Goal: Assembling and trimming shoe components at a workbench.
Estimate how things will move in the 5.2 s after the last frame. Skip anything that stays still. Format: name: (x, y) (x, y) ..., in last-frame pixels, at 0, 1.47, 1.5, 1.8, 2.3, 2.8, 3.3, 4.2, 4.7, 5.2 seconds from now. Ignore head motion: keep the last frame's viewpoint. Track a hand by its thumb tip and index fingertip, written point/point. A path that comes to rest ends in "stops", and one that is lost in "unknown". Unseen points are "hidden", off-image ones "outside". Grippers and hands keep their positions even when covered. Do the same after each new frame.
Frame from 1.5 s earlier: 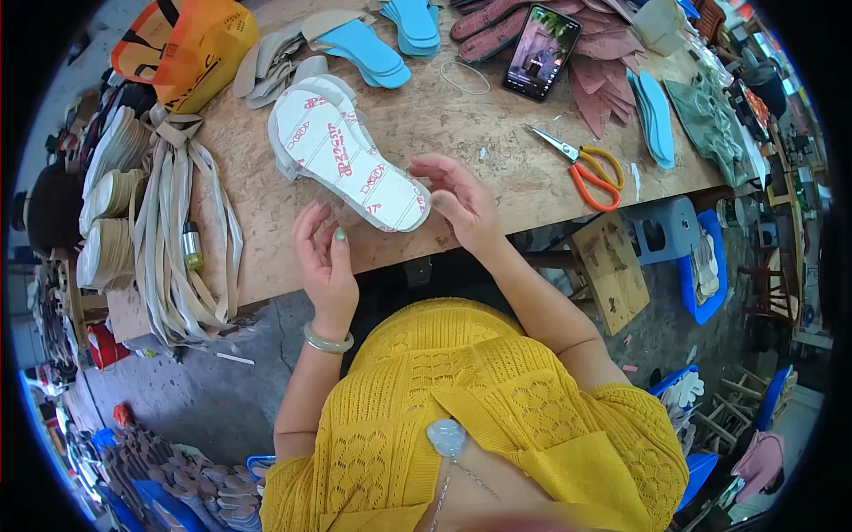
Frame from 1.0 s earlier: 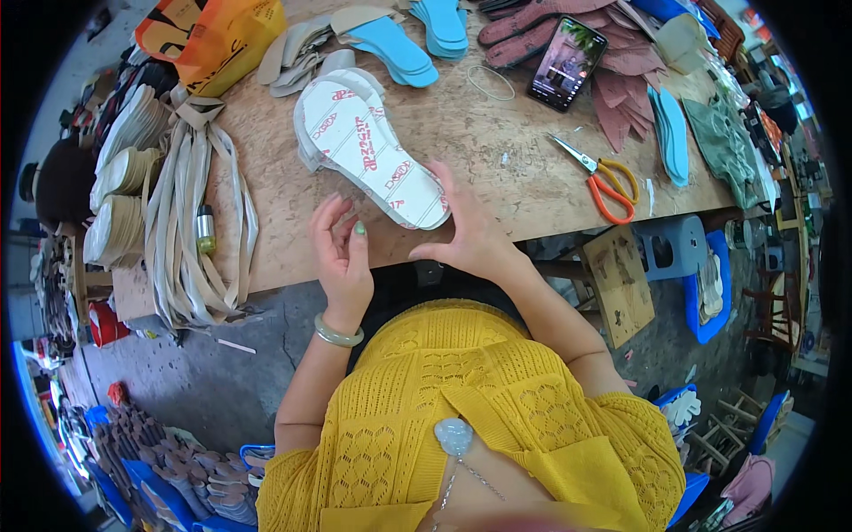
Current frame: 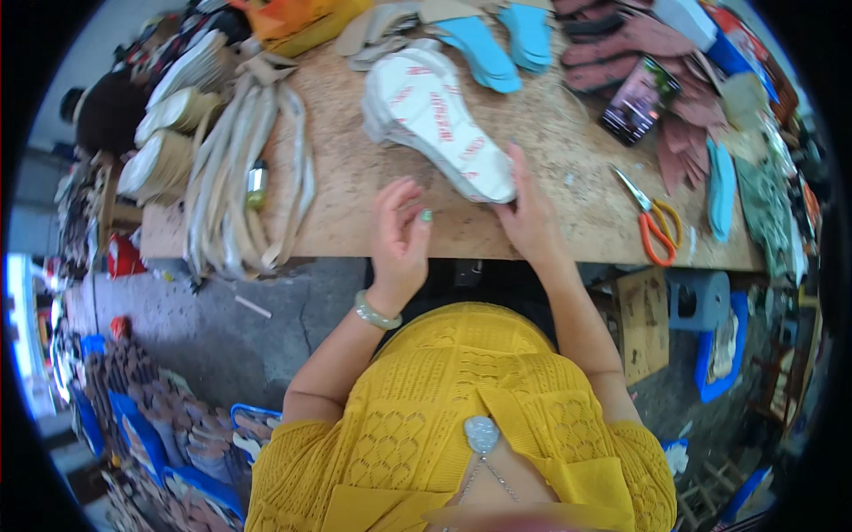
bundle of beige strips: (240, 166) (268, 155) (271, 152) (259, 161) (255, 142) (194, 165) (130, 261) (324, 159) (330, 176) (312, 178)
left hand: (425, 216)/(411, 185) (242, 96)/(240, 88) (247, 85)/(245, 78) (259, 83)/(237, 80) (256, 61)/(228, 58) (126, 75)/(108, 74) unknown
right hand: (493, 201)/(514, 145) (530, 191)/(532, 161) (531, 191)/(533, 162) (518, 190)/(526, 164) (519, 190)/(526, 168) (519, 186)/(520, 165) (530, 185)/(525, 163) (531, 194)/(529, 174) (278, 127)/(269, 104) (266, 128)/(299, 89)

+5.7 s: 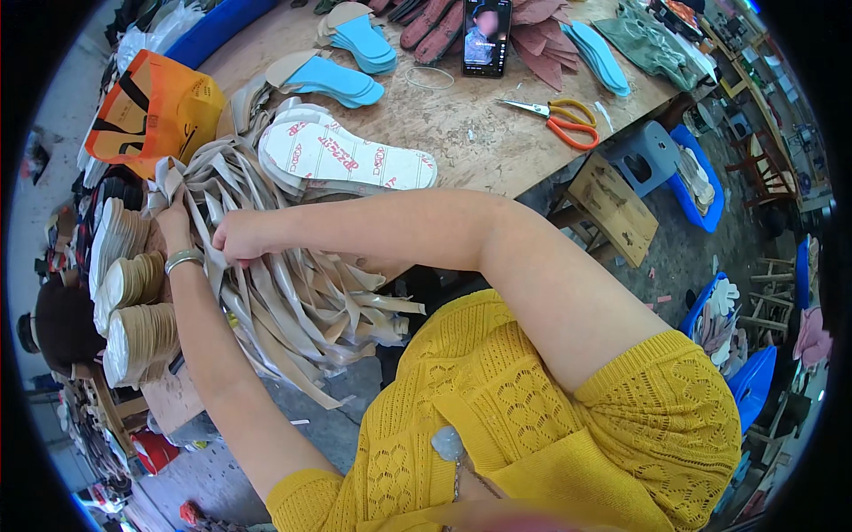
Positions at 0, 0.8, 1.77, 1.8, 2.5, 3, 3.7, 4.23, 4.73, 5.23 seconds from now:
bundle of beige strips: (273, 273) (255, 257) (271, 269) (269, 269) (269, 275) (285, 264) (282, 261) (295, 267) (279, 270) (253, 290)
single beige strip with label: hidden hidden hidden hidden hidden hidden (214, 198) (237, 249) (324, 325) (511, 241)
left hand: (181, 181)/(165, 180) (128, 207)/(143, 190) (167, 180)/(184, 171) (167, 178)/(185, 171) (170, 201)/(181, 196) (204, 200)/(187, 179) (193, 201)/(156, 192) (190, 188)/(181, 191) (130, 219)/(130, 222) (148, 196)/(134, 189)
right hand: (231, 265)/(227, 263) (438, 123)/(417, 106) (224, 210)/(220, 208) (222, 208)/(221, 205) (201, 214)/(185, 212) (201, 164)/(196, 159) (240, 194)/(243, 195) (254, 260)/(263, 251) (468, 336)/(449, 344) (731, 150)/(715, 128)

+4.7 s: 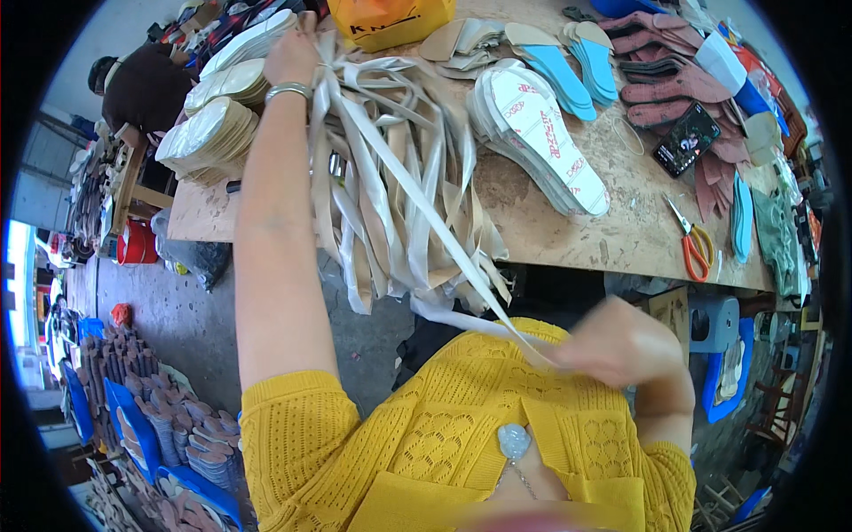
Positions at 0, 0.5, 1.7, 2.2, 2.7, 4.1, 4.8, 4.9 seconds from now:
bundle of beige strips: (393, 180) (359, 178) (397, 169) (397, 169) (397, 169) (397, 169) (422, 167) (396, 163)
single beige strip with label: (459, 253) (598, 306) (553, 274) (538, 307) (511, 288) (577, 286) (629, 305) (627, 304)
clear plastic backing film: hidden hidden hidden hidden hidden (591, 262) (629, 257) (632, 251)
left hand: (307, 33)/(302, 36) (343, 28)/(332, 13) (223, 83)/(237, 72) (200, 167)/(205, 159) (486, 309)/(494, 313) (454, 273)/(445, 238) (478, 283)/(488, 254) (434, 288)/(437, 261)
right hand: (572, 349)/(553, 345) (784, 362)/(785, 338) (637, 330)/(629, 325) (656, 349)/(651, 342) (523, 289)/(491, 275) (609, 277)/(602, 283) (651, 275)/(640, 277) (650, 273)/(640, 272)

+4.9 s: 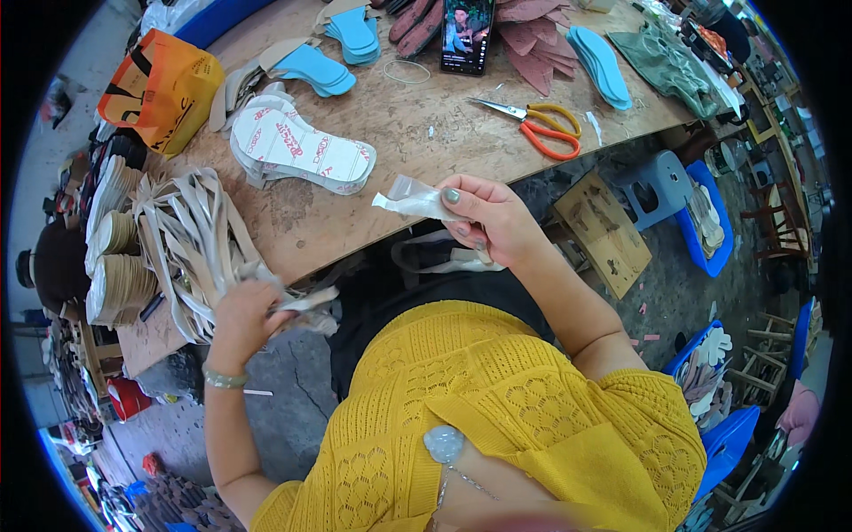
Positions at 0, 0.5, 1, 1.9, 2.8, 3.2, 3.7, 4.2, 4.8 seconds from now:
bundle of beige strips: (193, 253) (190, 273) stops
single beige strip with label: (439, 242) (378, 259) (401, 234) (380, 226) (348, 279) (342, 288) (329, 298) (388, 250) (312, 176)
clear plastic backing film: (406, 188) (350, 224) (396, 198) (546, 234) (564, 317) (492, 263) (495, 257) (615, 210) (638, 237)
left hand: (286, 324)/(274, 301) (359, 278)/(368, 248) (363, 221)/(388, 203) (178, 192)/(185, 184) (125, 216)/(115, 207) (446, 293)/(443, 264) (454, 269)/(450, 267) (373, 259)/(372, 260) (143, 198)/(151, 202)
right hand: (446, 194)/(434, 200) (394, 238)/(370, 236) (423, 222)/(405, 221) (607, 235)/(611, 240) (623, 283)/(626, 285) (495, 290)/(504, 276) (509, 256)/(511, 257) (705, 208)/(708, 200) (743, 290)/(748, 293)

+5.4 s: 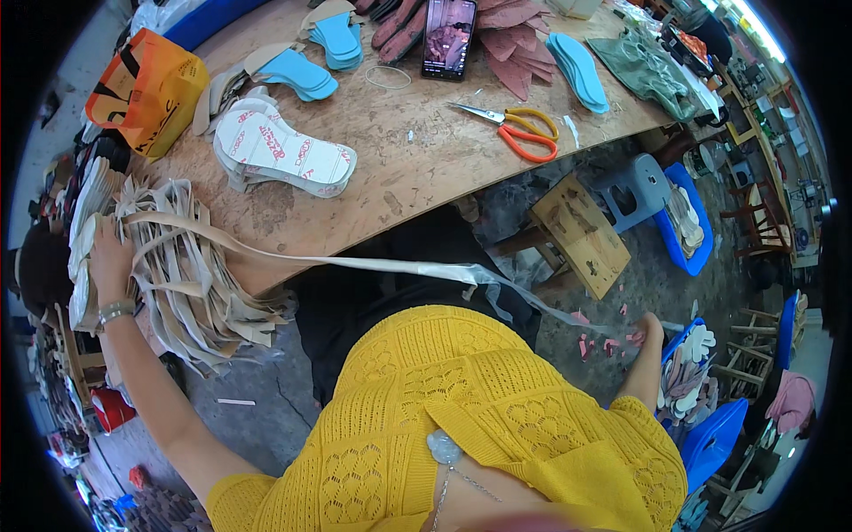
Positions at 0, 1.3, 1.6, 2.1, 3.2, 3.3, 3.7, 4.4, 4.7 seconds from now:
single beige strip with label: (280, 257) (237, 241) (246, 251) (351, 240) (378, 277) (367, 254) (326, 252) (373, 266) (414, 308)
clear plastic backing film: (552, 311) (513, 241) hidden hidden hidden hidden hidden hidden hidden
left hand: (117, 238)/(108, 221) (352, 267)/(351, 241) (381, 277)/(380, 250) (268, 248)/(285, 226) (342, 227)/(367, 181) (332, 220)/(357, 175) (230, 172)/(246, 126) (391, 286)/(415, 264) (395, 314)/(409, 277)
right hand: (631, 337)/(631, 337) (594, 260)/(596, 260) (580, 258)/(593, 226) (596, 248)/(591, 258) (391, 320)/(368, 270) (377, 311)/(369, 305) (427, 340)/(412, 341) (429, 164)/(395, 159) (381, 254)/(344, 234)

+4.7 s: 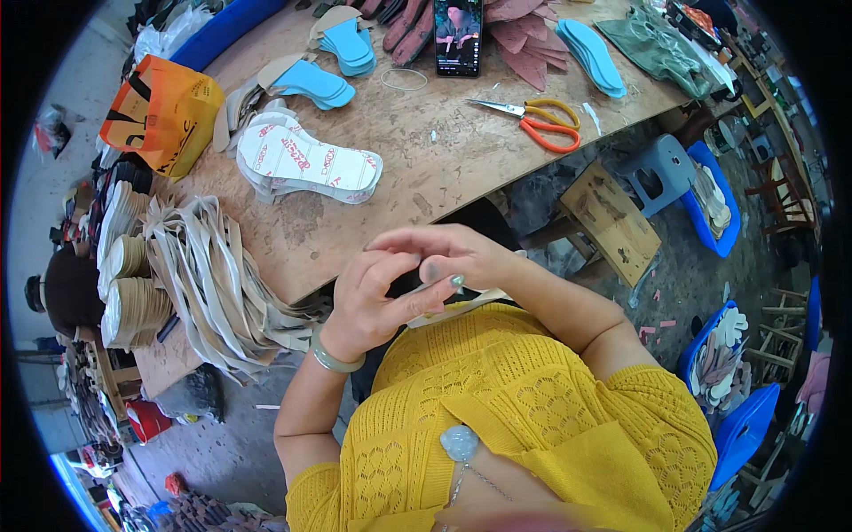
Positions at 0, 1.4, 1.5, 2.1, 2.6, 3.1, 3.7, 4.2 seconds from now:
single beige strip with label: (453, 309) (422, 268) (423, 268) (437, 265) (458, 260) (465, 259) stops
left hand: (433, 315)/(445, 278) (401, 276)/(407, 285) (414, 276)/(419, 279) (437, 212)/(446, 225) (459, 216)/(475, 224) (448, 220)/(464, 222) (457, 200)/(473, 199) (463, 214)/(470, 214)
right hand: (417, 258)/(378, 239) (491, 203)/(477, 197) (482, 191)/(468, 186) (480, 143)/(467, 141) (483, 147)/(471, 143) (555, 126)/(537, 106) (541, 138)/(528, 113) (487, 206)/(482, 193)

